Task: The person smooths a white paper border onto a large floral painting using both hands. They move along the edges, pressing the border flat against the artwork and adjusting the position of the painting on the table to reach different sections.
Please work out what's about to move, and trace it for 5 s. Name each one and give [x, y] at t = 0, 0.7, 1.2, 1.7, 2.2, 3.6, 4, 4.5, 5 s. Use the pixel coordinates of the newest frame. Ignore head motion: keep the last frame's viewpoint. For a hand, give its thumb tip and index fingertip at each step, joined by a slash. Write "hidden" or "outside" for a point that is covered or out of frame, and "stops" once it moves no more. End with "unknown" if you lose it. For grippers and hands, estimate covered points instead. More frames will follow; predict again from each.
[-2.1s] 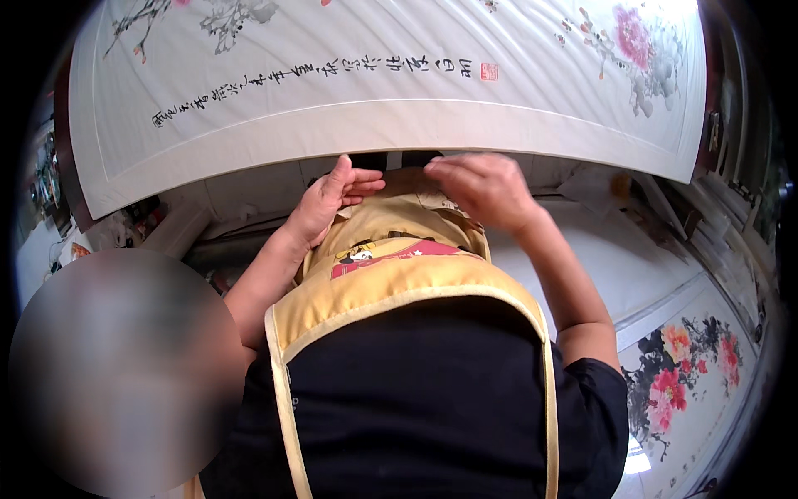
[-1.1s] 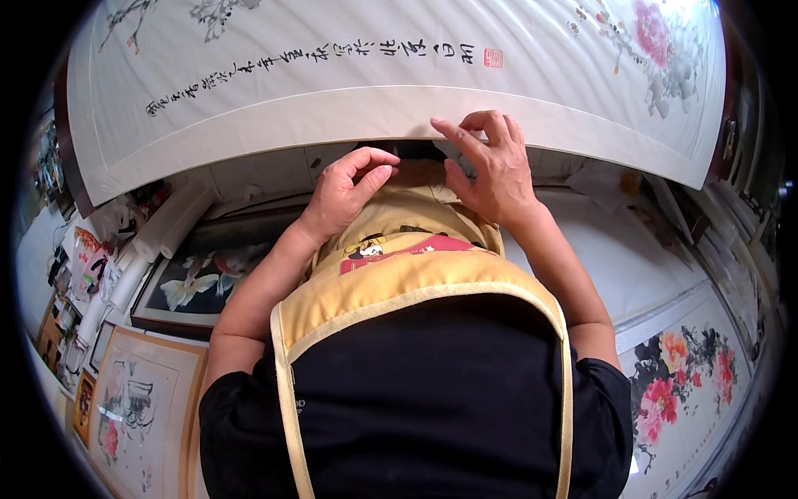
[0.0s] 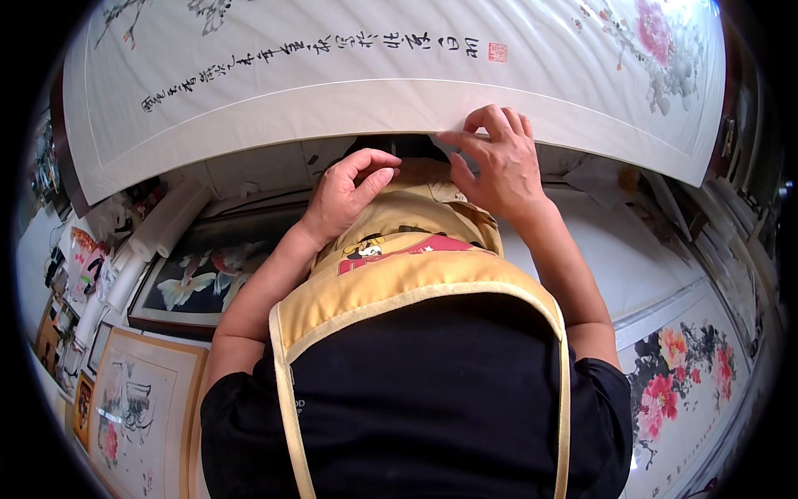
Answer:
right hand: [460, 156]/[446, 130] [462, 157]/[447, 130] [462, 158]/[445, 131] [463, 166]/[449, 137] [455, 166]/[439, 123] [515, 146]/[519, 118] [485, 159]/[482, 134] [453, 160]/[443, 130] [459, 160]/[445, 131]

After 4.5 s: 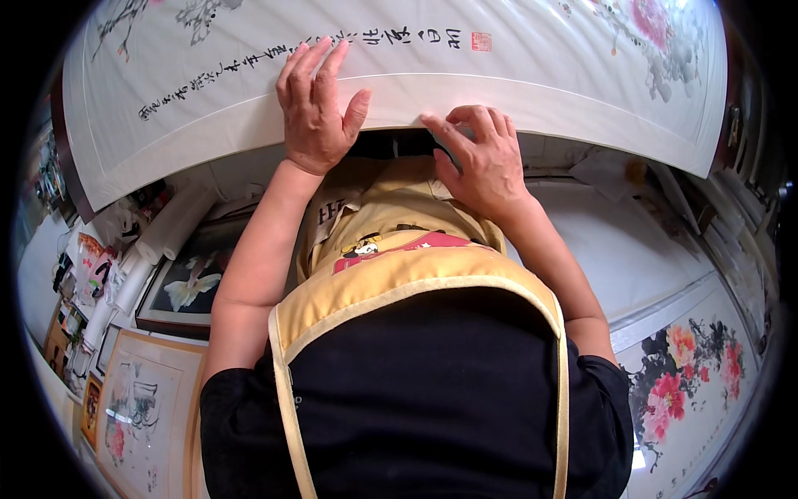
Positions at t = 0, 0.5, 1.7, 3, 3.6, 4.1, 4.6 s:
right hand: [443, 155]/[430, 124] [449, 155]/[432, 126] [453, 153]/[429, 121] [456, 152]/[426, 117] [441, 158]/[428, 126] [443, 202]/[424, 182] [433, 165]/[425, 121]

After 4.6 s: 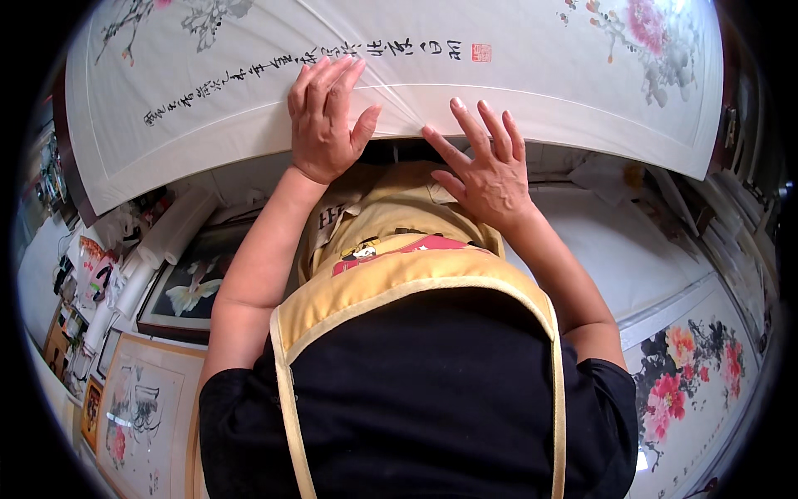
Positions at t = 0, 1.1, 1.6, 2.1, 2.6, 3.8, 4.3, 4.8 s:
left hand: [377, 103]/[359, 63] [375, 103]/[361, 64] [364, 99]/[356, 58] [412, 173]/[430, 120] [374, 157]/[354, 92] [348, 115]/[313, 58] [362, 130]/[388, 65] [359, 133]/[388, 68]
right hand: [435, 172]/[426, 129] [423, 156]/[411, 119] [439, 207]/[424, 202] [540, 104]/[546, 84] [533, 96]/[548, 78] [431, 189]/[427, 176] [446, 143]/[444, 149] [423, 123]/[434, 134]

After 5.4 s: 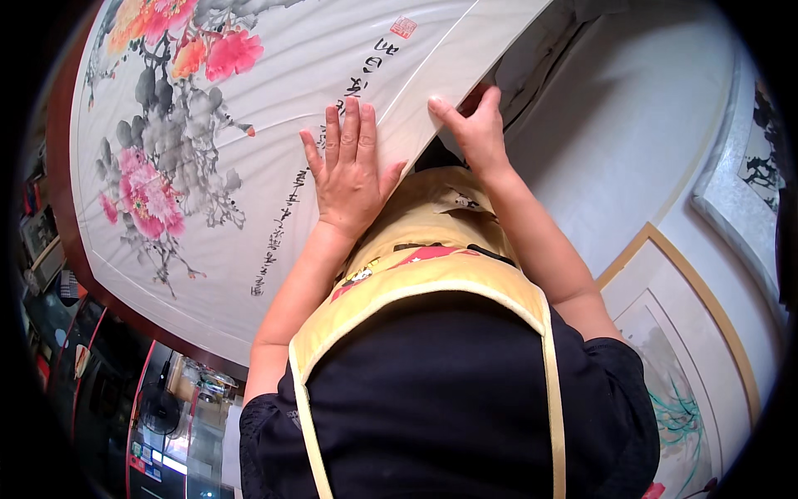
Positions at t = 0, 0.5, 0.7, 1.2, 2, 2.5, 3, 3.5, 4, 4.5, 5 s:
right hand: [428, 104]/[469, 91] [422, 126]/[462, 106] [450, 79]/[481, 78] [516, 101]/[502, 103] [451, 157]/[443, 115] [451, 155]/[434, 114] [456, 159]/[435, 117] [479, 181]/[474, 164] [493, 156]/[496, 153] [453, 173]/[461, 148] [436, 177]/[449, 148]

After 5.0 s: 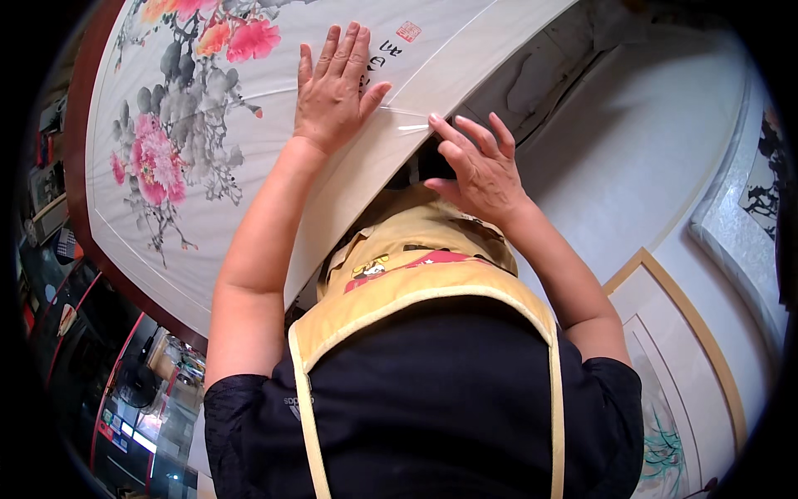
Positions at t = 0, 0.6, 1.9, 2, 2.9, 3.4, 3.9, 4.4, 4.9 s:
right hand: [429, 178]/[443, 150] [433, 180]/[444, 152] [487, 156]/[492, 139] [485, 156]/[489, 138] [436, 166]/[429, 124] [501, 144]/[506, 125] [498, 185]/[504, 186] [362, 116]/[356, 49] [618, 30]/[646, 50]

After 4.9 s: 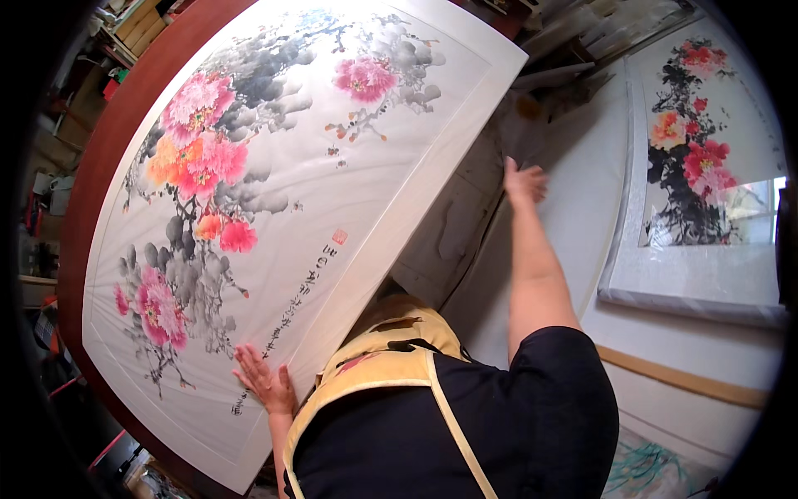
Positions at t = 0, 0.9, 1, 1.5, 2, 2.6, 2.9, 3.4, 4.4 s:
large film-covered peony painting with white border: [237, 193] [237, 193] [237, 193] [221, 214] [213, 207] [219, 214] [211, 220] stops
left hand: [282, 364]/[246, 347] [288, 456]/[292, 445] [277, 458]/[278, 444] [261, 454]/[275, 448] [265, 456]/[273, 455] [267, 459]/[275, 450] [266, 458]/[276, 446] [269, 450]/[285, 438] [268, 446]/[280, 433]
right hand: [499, 164]/[528, 167] [465, 188]/[462, 196] [457, 188]/[450, 200] [419, 194]/[409, 199] [413, 209]/[402, 207] [406, 228]/[394, 228] [399, 238]/[385, 239] [392, 245]/[379, 246] [381, 259]/[368, 273]

